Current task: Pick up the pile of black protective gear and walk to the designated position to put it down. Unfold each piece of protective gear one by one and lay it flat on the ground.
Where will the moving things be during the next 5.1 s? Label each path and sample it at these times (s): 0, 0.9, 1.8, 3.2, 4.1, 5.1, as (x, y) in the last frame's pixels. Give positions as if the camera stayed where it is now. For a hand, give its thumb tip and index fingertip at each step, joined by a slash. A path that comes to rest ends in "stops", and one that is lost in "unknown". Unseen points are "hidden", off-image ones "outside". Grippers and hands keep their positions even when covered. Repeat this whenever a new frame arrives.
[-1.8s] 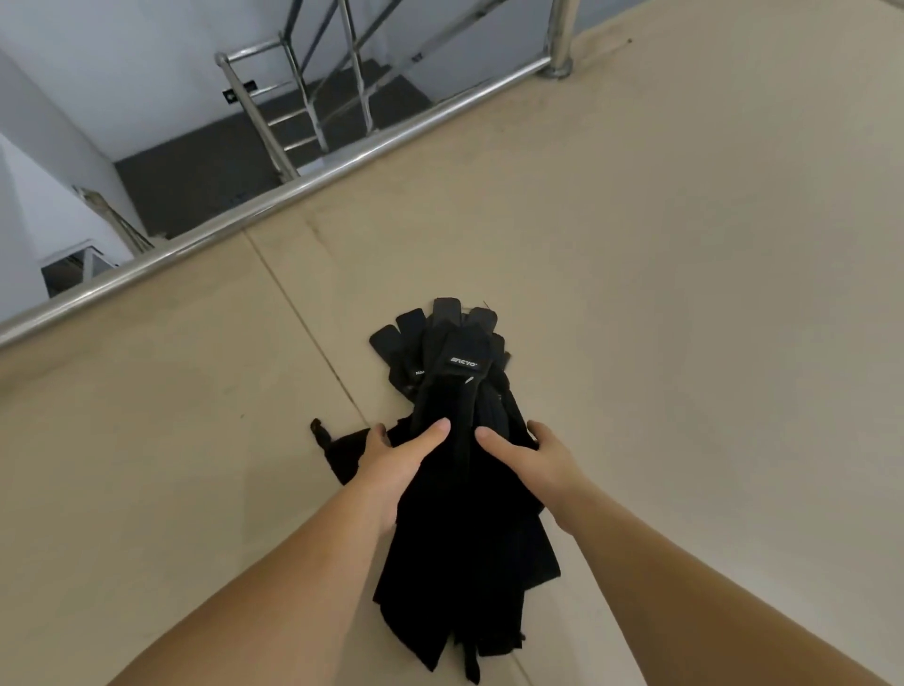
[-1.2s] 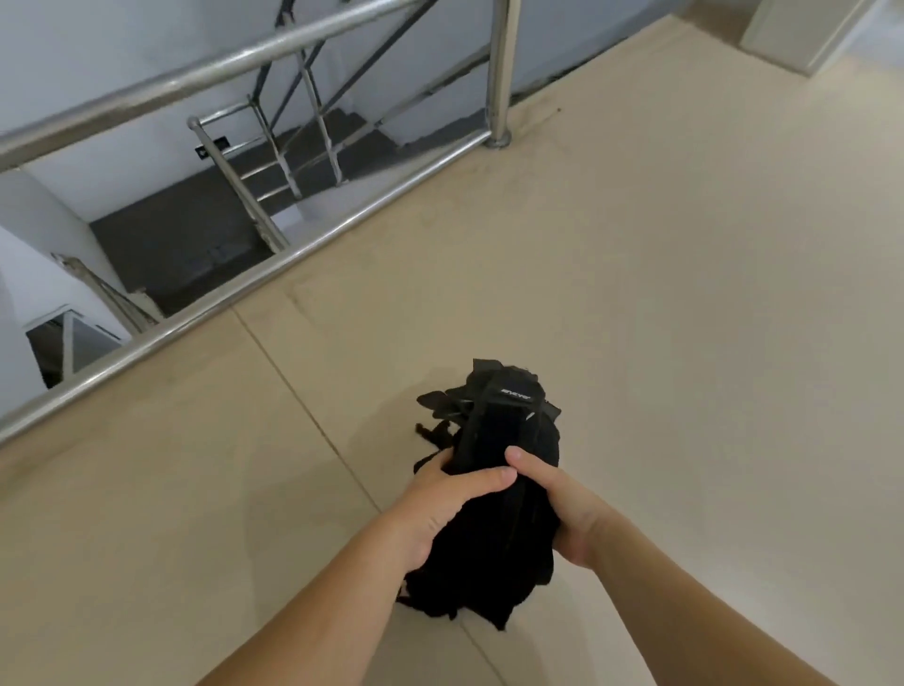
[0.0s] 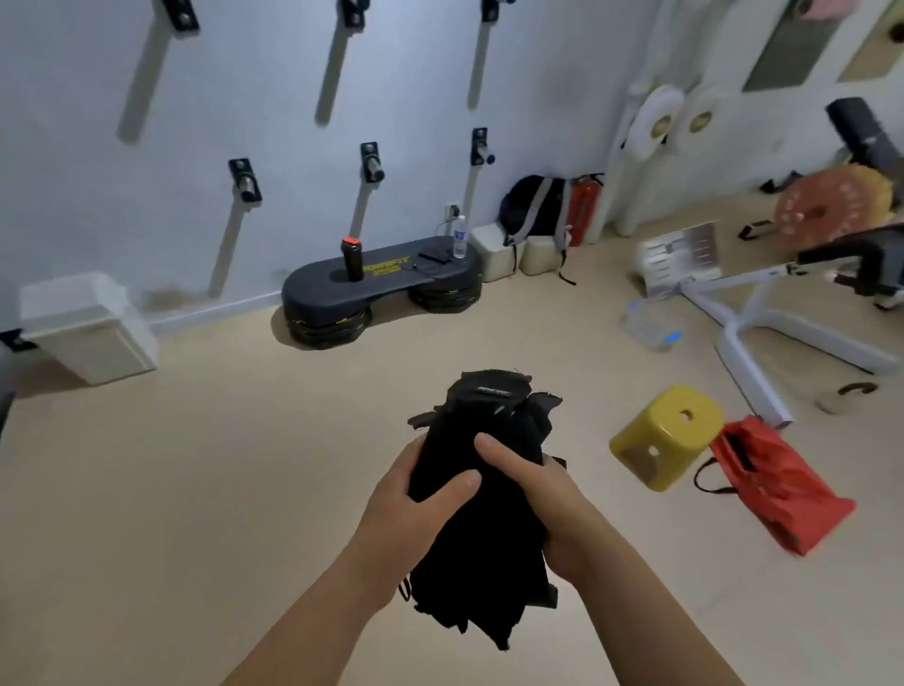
pile of black wrist wraps: (483, 509) (699, 320) (667, 193) (573, 360) (541, 379) (541, 379)
left hand: (473, 472)/(463, 431) (722, 280)/(713, 265) (679, 162)/(663, 159) (564, 322)/(560, 334) (536, 355)/(527, 358) (529, 354)/(527, 352)
right hand: (476, 448)/(470, 453) (721, 257)/(717, 262) (678, 152)/(675, 156) (564, 321)/(565, 335) (550, 340)/(551, 345) (540, 338)/(534, 339)

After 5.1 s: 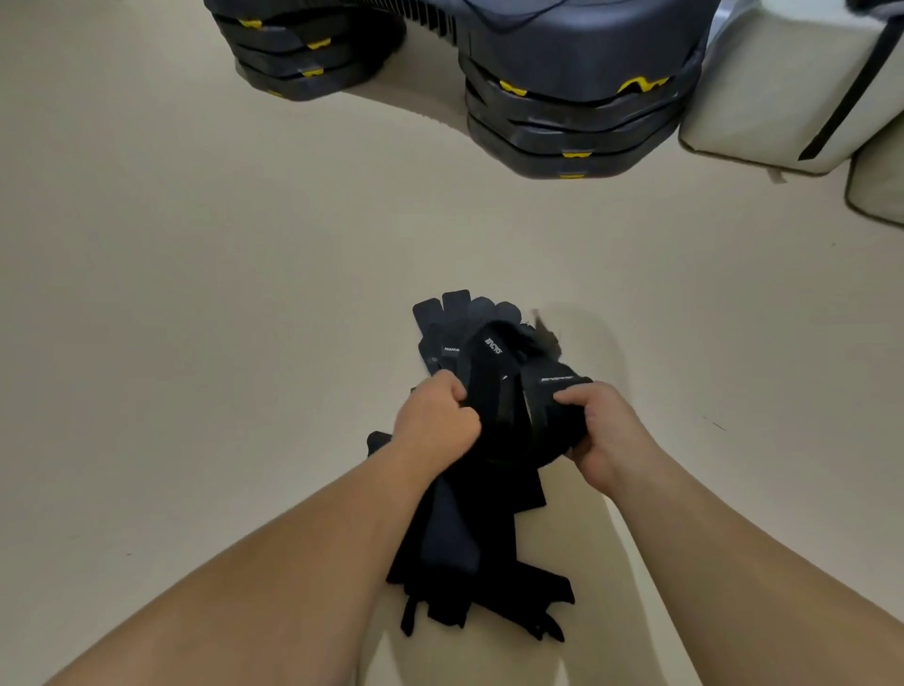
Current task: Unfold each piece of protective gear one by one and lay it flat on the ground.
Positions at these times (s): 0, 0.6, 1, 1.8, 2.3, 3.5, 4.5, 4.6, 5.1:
left hand: (458, 417)/(466, 404) (472, 404)/(463, 382) (450, 396)/(448, 381) unknown
right hand: (554, 406)/(549, 389) (552, 370)/(539, 372) (552, 345)/(531, 348) unknown

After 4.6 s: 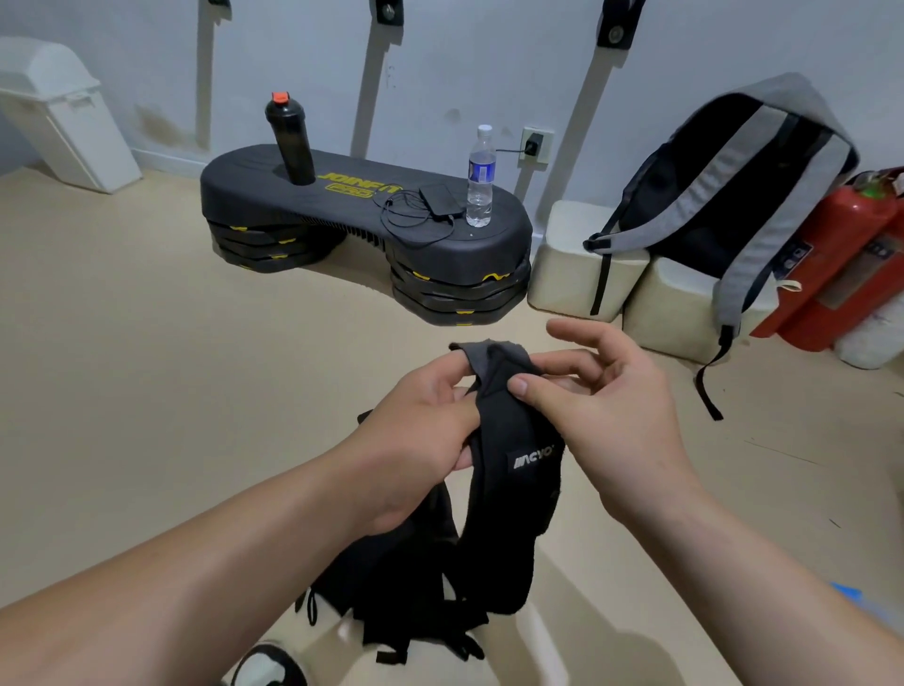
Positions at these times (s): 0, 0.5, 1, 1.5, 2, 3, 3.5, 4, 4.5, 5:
black wrist wraps with white MCYO logo: (508, 502) (508, 480) (586, 470) (775, 534) (684, 532) (652, 518) (686, 535) (556, 432) stops
black wrist wraps with yellow XUEYING logo: hidden hidden hidden hidden (423, 499) (423, 499) (423, 499) (423, 499) (416, 501) (433, 478)
left hand: (512, 400)/(527, 365) (490, 362)/(533, 359) (562, 409)/(579, 408) (725, 479)/(743, 462) (640, 535)/(638, 538) (599, 595)/(594, 589) (581, 569)/(578, 565) (445, 495)/(452, 495) (409, 462)/(399, 455) (439, 475)/(432, 471)
right hand: (515, 383)/(545, 328) (518, 369)/(517, 379) (619, 303)/(604, 319) (736, 421)/(735, 375) (740, 462)/(743, 450) (615, 556)/(626, 515) (650, 564)/(657, 529) (500, 442)/(487, 451) (441, 459)/(437, 468) (429, 436)/(425, 456)

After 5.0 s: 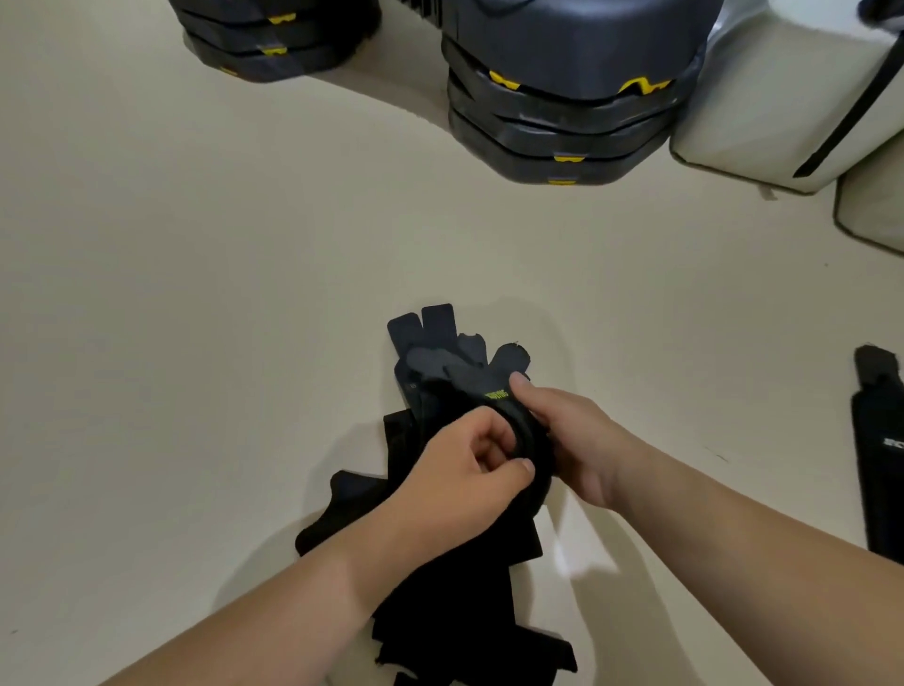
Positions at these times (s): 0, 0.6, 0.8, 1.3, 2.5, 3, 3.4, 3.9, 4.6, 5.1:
black wrist wraps with yellow XUEYING logo: (508, 453) (509, 463) (505, 456) (529, 475) hidden hidden hidden hidden hidden hidden
left hand: (525, 463)/(513, 454) (499, 401)/(500, 398) (476, 396)/(489, 409) (407, 414)/(412, 418) unknown
right hand: (506, 381)/(494, 408) (509, 419)/(482, 432) (508, 397)/(514, 434) (517, 431)/(502, 449) unknown

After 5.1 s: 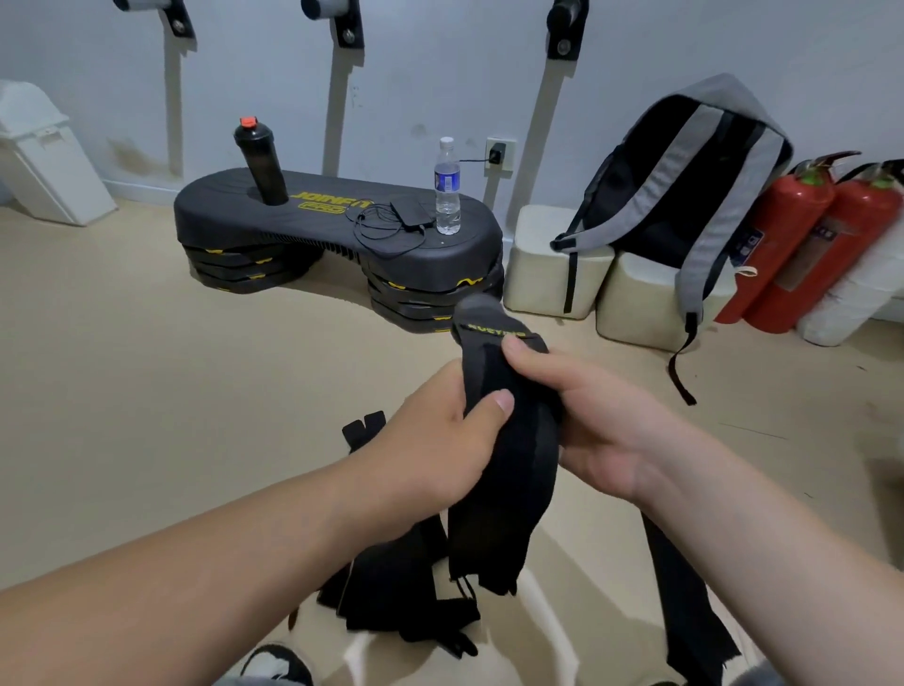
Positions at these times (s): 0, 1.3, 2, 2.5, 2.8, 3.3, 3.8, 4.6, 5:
black wrist wraps with yellow XUEYING logo: (504, 453) (552, 497) (574, 498) (593, 548) stops
black wrist wrap with MANUEKLEAR label: (385, 508) (385, 508) (385, 508) (385, 508) (386, 507) (388, 500) (406, 485) (433, 494) (394, 486)
black wrist wrap with grey lettering: hidden hidden hidden hidden hidden hidden hidden (357, 507) (341, 477)
left hand: (507, 388)/(522, 373) (539, 558)/(548, 548) (535, 581)/(543, 575) (457, 527)/(467, 520) (362, 508)/(367, 493) (380, 497)/(371, 491) (410, 511)/(402, 519) (344, 481)/(335, 489) (323, 422)/(316, 436)
right hand: (504, 347)/(475, 361) (575, 449)/(569, 409) (561, 575)/(550, 543) (527, 546)/(529, 539) (413, 506)/(404, 500) (408, 476)/(406, 493) (387, 453)/(390, 473) (417, 469)/(405, 480) (392, 446)/(375, 436)

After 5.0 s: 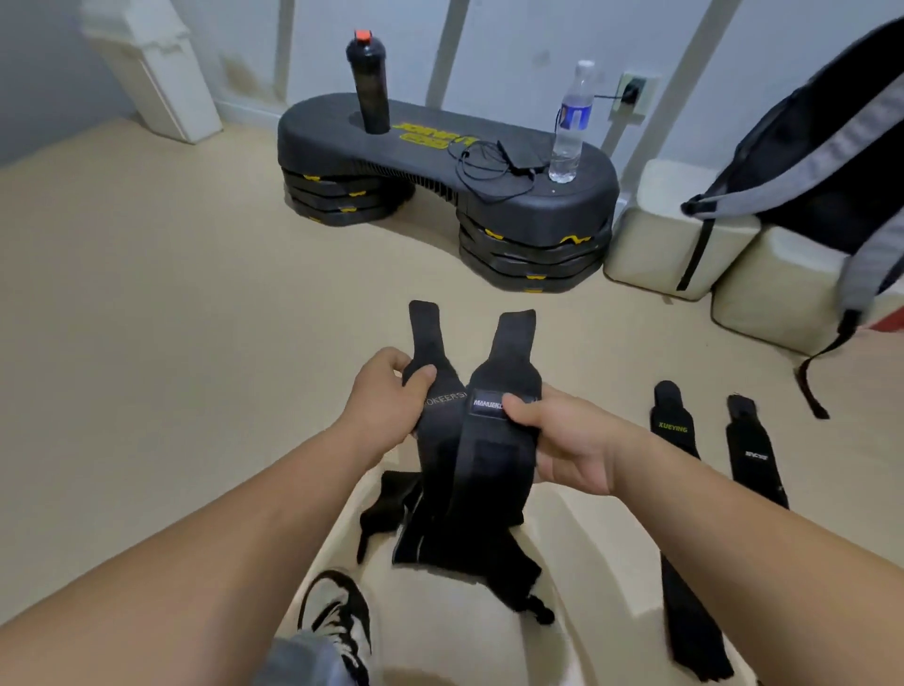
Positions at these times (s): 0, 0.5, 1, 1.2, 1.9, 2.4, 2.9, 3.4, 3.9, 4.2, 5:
black wrist wrap with MANUEKLEAR label: (497, 446) (591, 417) (645, 399) (617, 409) (643, 399) (635, 411) (631, 418) (610, 367) (662, 390) (679, 454) (634, 466)
black wrist wrap with grey lettering: (441, 424) (521, 289) (538, 354) (511, 365) (590, 395) (594, 416) hidden hidden hidden hidden hidden
left hand: (429, 363)/(419, 376) (554, 301)/(549, 305) (529, 263)/(549, 293) (496, 281)/(519, 297) (639, 324)/(643, 345) (671, 329)/(681, 365) (594, 418)/(633, 384) (605, 262)/(602, 289) (674, 403)/(661, 391) (689, 392)/(685, 400) (623, 501)/(626, 484)
right hand: (503, 402)/(484, 387) (639, 295)/(579, 301) (668, 302)/(631, 302) (637, 318)/(592, 322) (662, 314)/(651, 307) (670, 310)/(665, 270) (655, 326)/(646, 322) (627, 336)/(593, 328) (699, 308)/(671, 296) (698, 359)/(682, 338) (662, 373)/(671, 370)

